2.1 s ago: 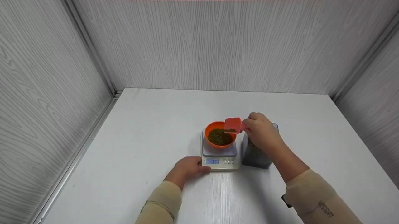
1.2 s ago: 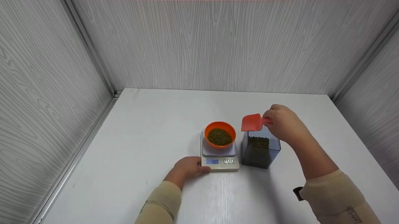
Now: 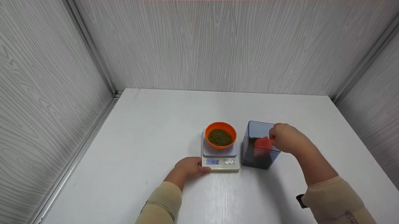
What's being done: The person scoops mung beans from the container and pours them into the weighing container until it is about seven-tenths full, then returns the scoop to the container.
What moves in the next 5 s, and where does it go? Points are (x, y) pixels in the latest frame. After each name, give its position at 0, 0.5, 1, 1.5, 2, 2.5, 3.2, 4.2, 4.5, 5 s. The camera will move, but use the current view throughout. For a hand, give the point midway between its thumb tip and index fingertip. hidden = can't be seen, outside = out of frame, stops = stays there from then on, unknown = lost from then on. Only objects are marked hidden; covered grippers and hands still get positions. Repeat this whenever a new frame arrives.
red plastic scoop: (265, 145) (261, 147) (261, 146) (265, 136) (262, 141) (260, 146) (260, 147) (264, 144) (266, 144) (270, 143)
right hand: (271, 138) (265, 142) (266, 140) (273, 132) (269, 137) (264, 143) (261, 145) (268, 141) (271, 141) (276, 141)

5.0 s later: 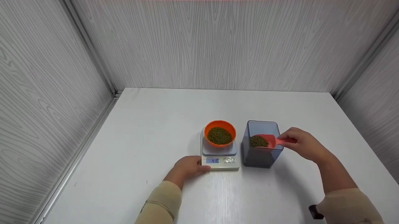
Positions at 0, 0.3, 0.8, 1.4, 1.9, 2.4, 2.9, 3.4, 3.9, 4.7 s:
red plastic scoop: (269, 141) (271, 141) (272, 141) (273, 141) (273, 140) (261, 132) (249, 129) (248, 129) (247, 129) (242, 128)
right hand: (275, 139) (277, 139) (279, 140) (282, 142) (280, 140) (269, 132) (258, 129) (257, 128) (256, 128) (250, 127)

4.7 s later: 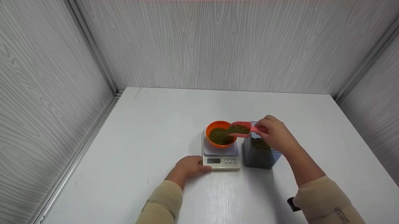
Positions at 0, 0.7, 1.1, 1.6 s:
red plastic scoop: (244, 129) (239, 128) (237, 128) (236, 128)
right hand: (252, 128) (247, 127) (244, 126) (243, 125)

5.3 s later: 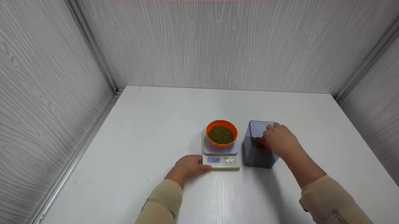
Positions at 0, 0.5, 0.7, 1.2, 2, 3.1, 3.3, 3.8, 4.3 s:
red plastic scoop: (264, 142) (264, 144) (264, 143) (261, 144) (260, 144) (266, 142) (267, 142) (269, 142) (273, 141)
right hand: (268, 137) (268, 139) (268, 139) (263, 140) (262, 141) (270, 139) (271, 139) (275, 138) (280, 138)

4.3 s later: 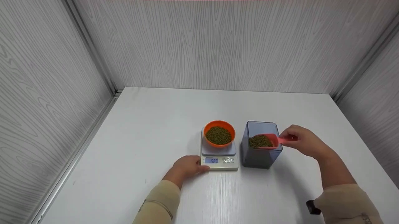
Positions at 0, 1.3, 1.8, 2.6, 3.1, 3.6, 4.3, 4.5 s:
red plastic scoop: (271, 141) (272, 141) (264, 132) (250, 126) (250, 126) (247, 125) (238, 127) (236, 127)
right hand: (277, 138) (279, 139) (271, 129) (258, 125) (259, 125) (254, 123) (243, 124) (242, 124)

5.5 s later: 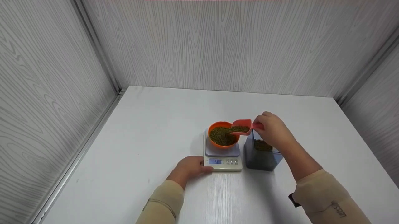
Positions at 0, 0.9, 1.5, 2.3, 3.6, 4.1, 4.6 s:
red plastic scoop: (244, 127) (242, 130) (248, 127) (272, 142) (265, 149) (263, 147) (265, 146)
right hand: (251, 125) (250, 128) (256, 125) (278, 135) (266, 144) (263, 145) (266, 143)

